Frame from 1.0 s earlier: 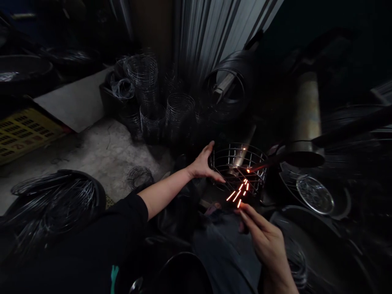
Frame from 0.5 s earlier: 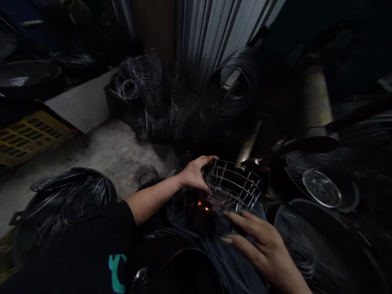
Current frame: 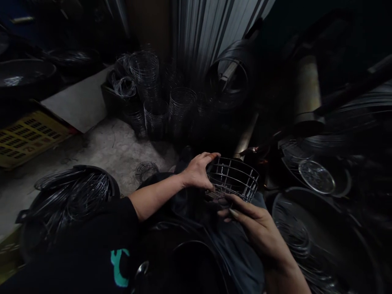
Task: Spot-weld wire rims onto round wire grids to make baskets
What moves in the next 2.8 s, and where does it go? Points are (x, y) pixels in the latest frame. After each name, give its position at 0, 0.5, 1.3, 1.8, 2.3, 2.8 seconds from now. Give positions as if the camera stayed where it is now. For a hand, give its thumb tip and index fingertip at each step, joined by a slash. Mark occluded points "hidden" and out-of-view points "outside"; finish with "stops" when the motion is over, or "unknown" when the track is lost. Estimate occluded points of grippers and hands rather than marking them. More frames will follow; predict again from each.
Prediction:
round wire basket with rims: (232, 183) (231, 183) (233, 186) (234, 186) (237, 175) (246, 164)
left hand: (217, 191)/(222, 155) (218, 193)/(222, 157) (217, 196)/(226, 162) (219, 197)/(226, 164) (228, 186)/(232, 154) (231, 175)/(235, 144)
right hand: (231, 211)/(223, 195) (237, 218)/(231, 199) (244, 221)/(232, 207) (238, 214)/(231, 209) (241, 193)/(234, 182) (250, 177)/(243, 171)

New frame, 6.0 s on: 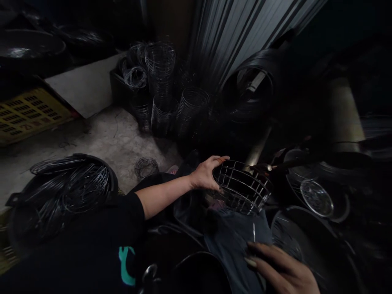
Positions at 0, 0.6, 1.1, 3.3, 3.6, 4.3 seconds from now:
round wire basket with rims: (241, 188) (248, 191) (263, 180) (244, 192) (242, 199) (259, 185)
left hand: (224, 194)/(231, 158) (236, 201)/(242, 165) (247, 187)/(253, 153) (229, 199)/(235, 159) (231, 207)/(241, 169) (246, 194)/(253, 159)

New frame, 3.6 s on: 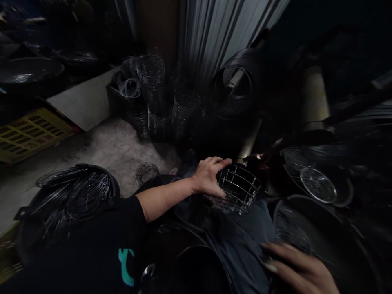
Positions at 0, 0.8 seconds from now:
round wire basket with rims: (236, 189) (250, 173)
left hand: (227, 198)/(233, 161) (240, 183)/(242, 150)
right hand: (266, 254)/(264, 246) (253, 186)/(246, 181)

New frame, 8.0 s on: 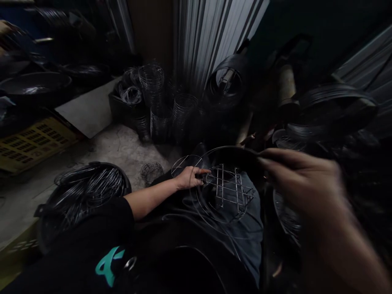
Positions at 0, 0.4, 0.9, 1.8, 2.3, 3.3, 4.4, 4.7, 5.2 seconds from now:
bunch of wire rim rings: (225, 186) (226, 195) stops
left hand: (203, 185)/(211, 171) (204, 175)/(210, 170) (208, 175)/(214, 157) (200, 191)/(214, 164) (214, 171)/(223, 155) (206, 199)/(224, 165) (215, 170)/(211, 150) (215, 176)/(219, 154) (213, 176)/(215, 159)
right hand: (264, 161)/(264, 154) (255, 190)/(254, 188) (253, 198)/(253, 192) (244, 217)/(247, 198) (251, 204)/(255, 194) (241, 210)/(252, 199) (261, 186)/(258, 180) (258, 191)/(255, 185) (257, 194)/(253, 188)

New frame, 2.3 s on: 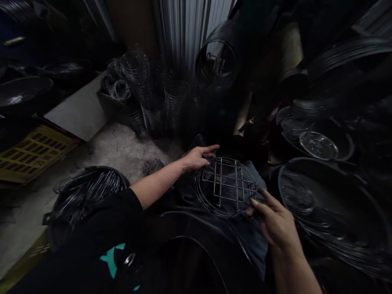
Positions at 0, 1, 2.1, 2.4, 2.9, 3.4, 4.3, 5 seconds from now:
round wire grid basket frame: (227, 185) (227, 187) (231, 183) (231, 186) (228, 186) (227, 188) (236, 183) (229, 179)
bunch of wire rim rings: (225, 189) (225, 192) (227, 193) (227, 192) (226, 191) (226, 192) (236, 186) (227, 183)
left hand: (209, 166)/(219, 147) (202, 197)/(220, 159) (208, 167)/(204, 143) (210, 172)/(213, 147) (208, 173)/(210, 153) (207, 175)/(204, 153) (223, 193)/(234, 161) (218, 183)/(219, 158)
right hand: (250, 199)/(256, 186) (241, 204)/(254, 190) (262, 178)/(259, 171) (259, 183)/(255, 175) (258, 186)/(254, 179) (254, 197)/(256, 184) (266, 218)/(267, 208) (310, 268)/(306, 269)

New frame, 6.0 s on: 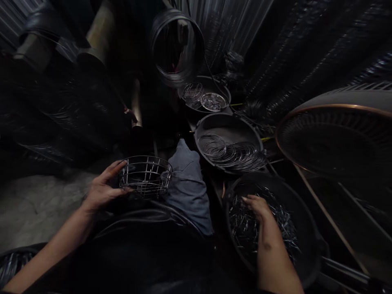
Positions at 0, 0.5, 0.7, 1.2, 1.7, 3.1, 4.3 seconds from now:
round wire grid basket frame: (146, 176) (143, 177) (136, 174) (124, 159) (127, 162) (127, 130) (128, 148)
bunch of wire rim rings: (146, 180) (143, 181) (136, 178) (125, 163) (128, 166) (129, 132) (129, 150)
short wire piece: hidden (241, 194) (211, 168) (172, 167) (126, 171) (123, 128) (104, 167)
left hand: (132, 186)/(124, 163) (130, 190)/(124, 164) (125, 185)/(117, 158) (118, 175)/(108, 147) (127, 177)/(121, 151) (126, 139)/(116, 116) (121, 164)/(108, 136)

